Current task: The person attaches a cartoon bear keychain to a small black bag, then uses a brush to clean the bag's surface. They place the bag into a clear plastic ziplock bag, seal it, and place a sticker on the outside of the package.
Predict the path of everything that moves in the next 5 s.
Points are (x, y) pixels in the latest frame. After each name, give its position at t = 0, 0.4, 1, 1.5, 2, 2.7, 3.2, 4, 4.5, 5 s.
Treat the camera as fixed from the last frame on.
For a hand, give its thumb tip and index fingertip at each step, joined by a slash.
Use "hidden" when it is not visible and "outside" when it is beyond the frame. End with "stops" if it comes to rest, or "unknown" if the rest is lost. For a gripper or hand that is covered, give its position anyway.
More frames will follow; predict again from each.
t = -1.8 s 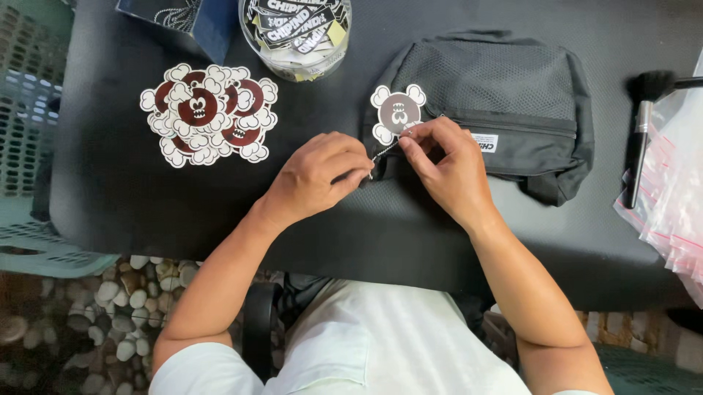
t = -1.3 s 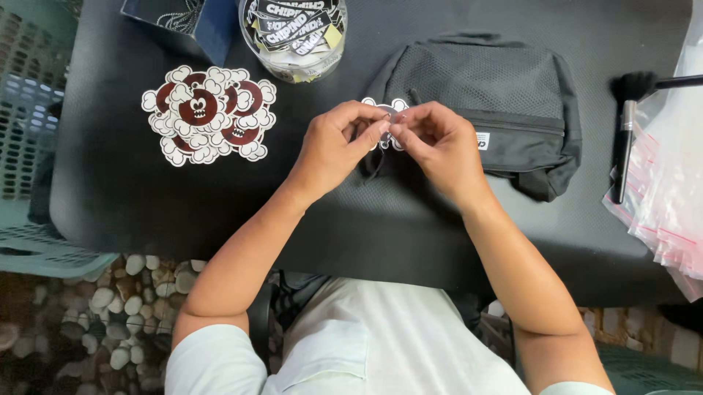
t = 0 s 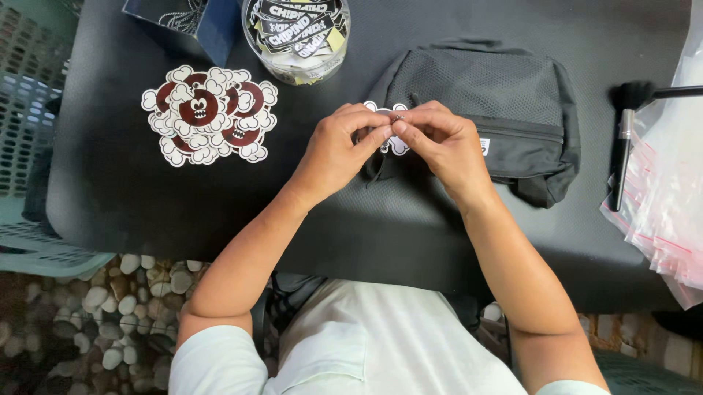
left hand: (390, 130)/(395, 121) (391, 129)/(393, 125) (396, 131)/(391, 131) (396, 133)/(389, 135) (398, 135)/(392, 136) (397, 132)/(391, 132) (400, 140)/(400, 135) (400, 140)/(400, 139) (399, 144)/(395, 144) (392, 143)/(385, 146)
right hand: (392, 126)/(395, 118) (393, 127)/(394, 116) (395, 118)/(396, 112) (415, 111)/(405, 115) (403, 119)/(400, 120) (408, 132)/(400, 123) (420, 127)/(417, 122) (428, 150)/(418, 148) (416, 149)/(404, 137) (407, 148)/(399, 141)

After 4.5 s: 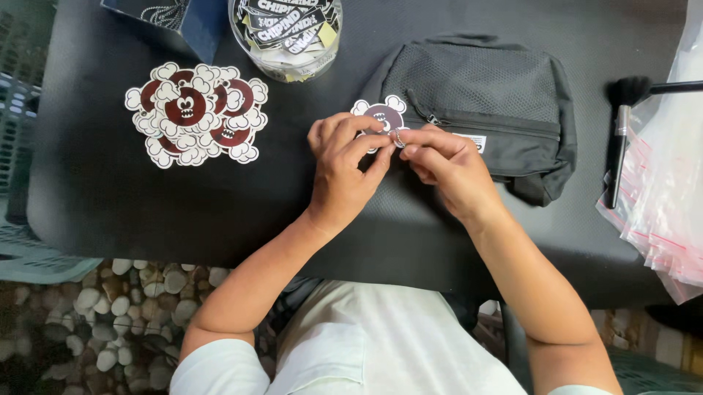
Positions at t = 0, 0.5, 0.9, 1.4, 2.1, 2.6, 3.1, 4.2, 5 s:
cartoon bear keychain tag with ball chain: (380, 122) (381, 125) (384, 126) (389, 131) (391, 131) (391, 131) (393, 130) (390, 132) (395, 128)
left hand: (393, 144)/(388, 145) (385, 143)/(378, 146) (384, 145)/(380, 146) (409, 138)/(405, 134) (399, 132)/(398, 132) (405, 133)/(401, 133) (403, 134)/(400, 133) (403, 135)/(400, 132) (390, 141)/(391, 140)
right hand: (410, 149)/(397, 137) (401, 148)/(393, 140) (417, 143)/(414, 146) (425, 137)/(417, 138) (418, 128)/(412, 115) (417, 117)/(416, 122) (413, 128)/(405, 113) (413, 139)/(409, 133) (416, 153)/(414, 158)

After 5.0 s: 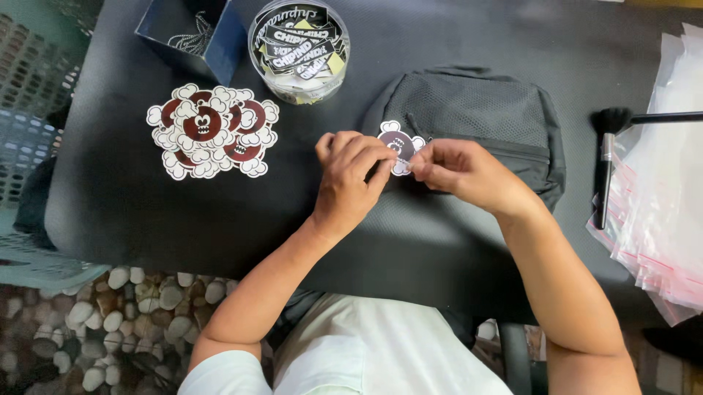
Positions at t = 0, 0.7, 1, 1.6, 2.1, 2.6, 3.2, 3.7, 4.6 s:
cartoon bear keychain tag with ball chain: (398, 147) (395, 153) (395, 155) (396, 157) (393, 161) (394, 162) (395, 168) stops
left hand: (393, 159)/(394, 158) (388, 160)/(388, 161) (386, 158)/(385, 159) (391, 163)/(384, 155) (388, 162)/(383, 158) (387, 163)/(382, 159) (382, 166)/(376, 164) (380, 168)/(375, 165) (376, 167)/(372, 165)
right hand: (417, 171)/(415, 176) (402, 168)/(397, 156) (396, 165)/(392, 151) (387, 161)/(382, 155) (387, 162)/(386, 156) (391, 167)/(388, 159) (386, 168)/(387, 161) (384, 167)/(385, 165) (391, 159)/(395, 155)

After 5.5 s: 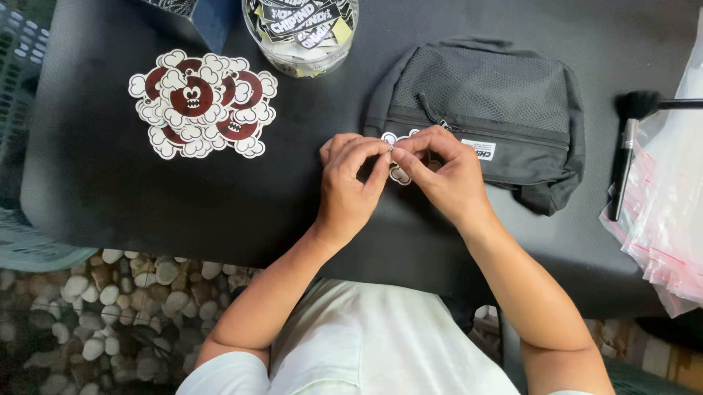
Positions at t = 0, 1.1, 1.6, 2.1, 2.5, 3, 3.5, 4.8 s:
cartoon bear keychain tag with ball chain: (406, 155) (400, 146) (401, 145) (399, 144) (401, 142) (398, 142) (398, 142) (400, 137)

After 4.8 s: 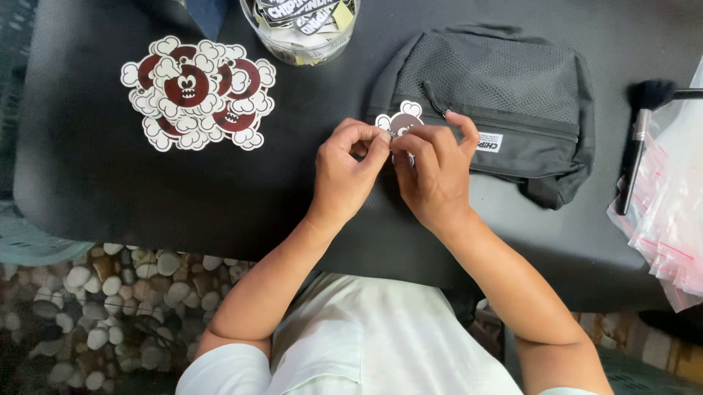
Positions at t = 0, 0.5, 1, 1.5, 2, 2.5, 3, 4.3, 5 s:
cartoon bear keychain tag with ball chain: (403, 128) (402, 128) (405, 128) (406, 130) (406, 135) (405, 139) (405, 138) (410, 139) (415, 138)
left hand: (387, 137)/(387, 139) (385, 138)/(385, 141) (389, 139)/(390, 140) (393, 148)/(395, 139) (399, 142)/(401, 137) (400, 139)/(402, 135) (402, 137)/(399, 134) (406, 143)/(406, 131) (408, 136)/(409, 139)
right hand: (399, 139)/(400, 142) (396, 139)/(399, 138) (401, 139)/(404, 141) (404, 139)/(410, 141) (407, 140)/(411, 143) (409, 136)/(413, 137) (409, 136)/(412, 138) (409, 138)/(415, 138) (413, 135)/(420, 136)

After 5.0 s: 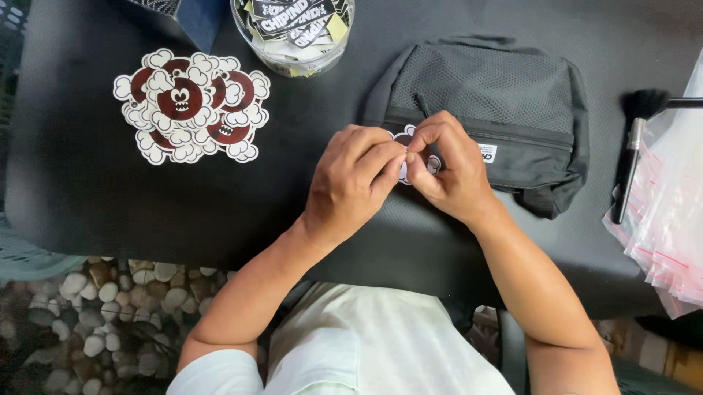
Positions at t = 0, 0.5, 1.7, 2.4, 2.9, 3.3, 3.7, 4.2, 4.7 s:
cartoon bear keychain tag with ball chain: (410, 153) (409, 152) (412, 148) (409, 153) (409, 154) (409, 152) (409, 151) (411, 111) (400, 115)
left hand: (402, 151)/(404, 154) (403, 142)/(403, 149) (401, 143)/(396, 143) (402, 144)/(398, 142) (401, 141)/(400, 139) (389, 142)/(385, 141) (390, 146)/(387, 143) (387, 144)/(380, 129) (388, 147)/(377, 119)
right hand: (408, 149)/(415, 150) (412, 147)/(415, 151) (390, 161)/(403, 153) (388, 151)/(400, 158) (388, 150)/(402, 160) (408, 177)/(428, 140) (392, 186)/(421, 128) (428, 149)/(437, 100) (501, 153)/(544, 127)

